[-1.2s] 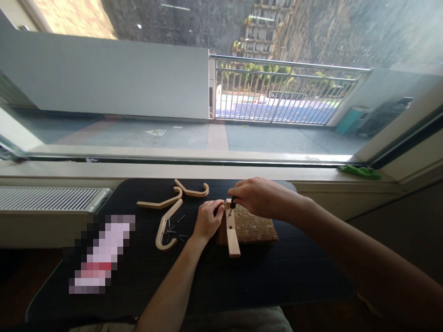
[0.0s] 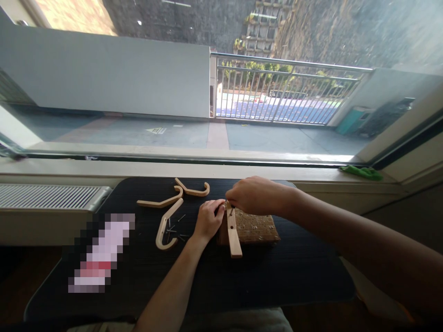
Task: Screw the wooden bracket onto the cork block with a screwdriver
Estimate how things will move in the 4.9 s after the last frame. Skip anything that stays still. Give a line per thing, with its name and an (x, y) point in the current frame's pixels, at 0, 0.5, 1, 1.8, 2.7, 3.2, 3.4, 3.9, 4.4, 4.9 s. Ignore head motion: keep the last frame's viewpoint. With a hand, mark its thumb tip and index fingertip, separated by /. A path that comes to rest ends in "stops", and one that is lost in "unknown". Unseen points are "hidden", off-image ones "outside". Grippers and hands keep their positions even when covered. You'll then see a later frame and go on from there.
right hand: (235, 201)/(238, 207) (234, 205)/(232, 209) (235, 205)/(235, 208) (237, 209)/(232, 208) (234, 204)/(234, 202) (233, 204)/(234, 202) (232, 203)/(234, 201) (232, 204)/(232, 199) (234, 206)/(231, 199) (231, 209)/(229, 198)

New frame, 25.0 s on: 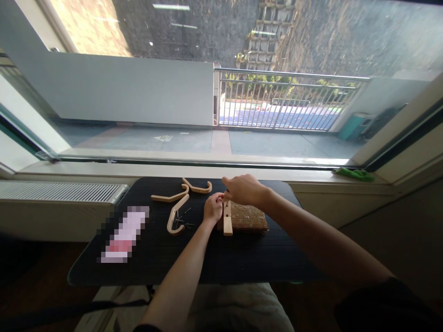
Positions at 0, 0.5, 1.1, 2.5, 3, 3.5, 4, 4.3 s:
right hand: (224, 193)/(226, 187) (225, 198)/(225, 196) (217, 196)/(217, 189) (226, 197)/(226, 190) (225, 199)/(225, 192) unknown

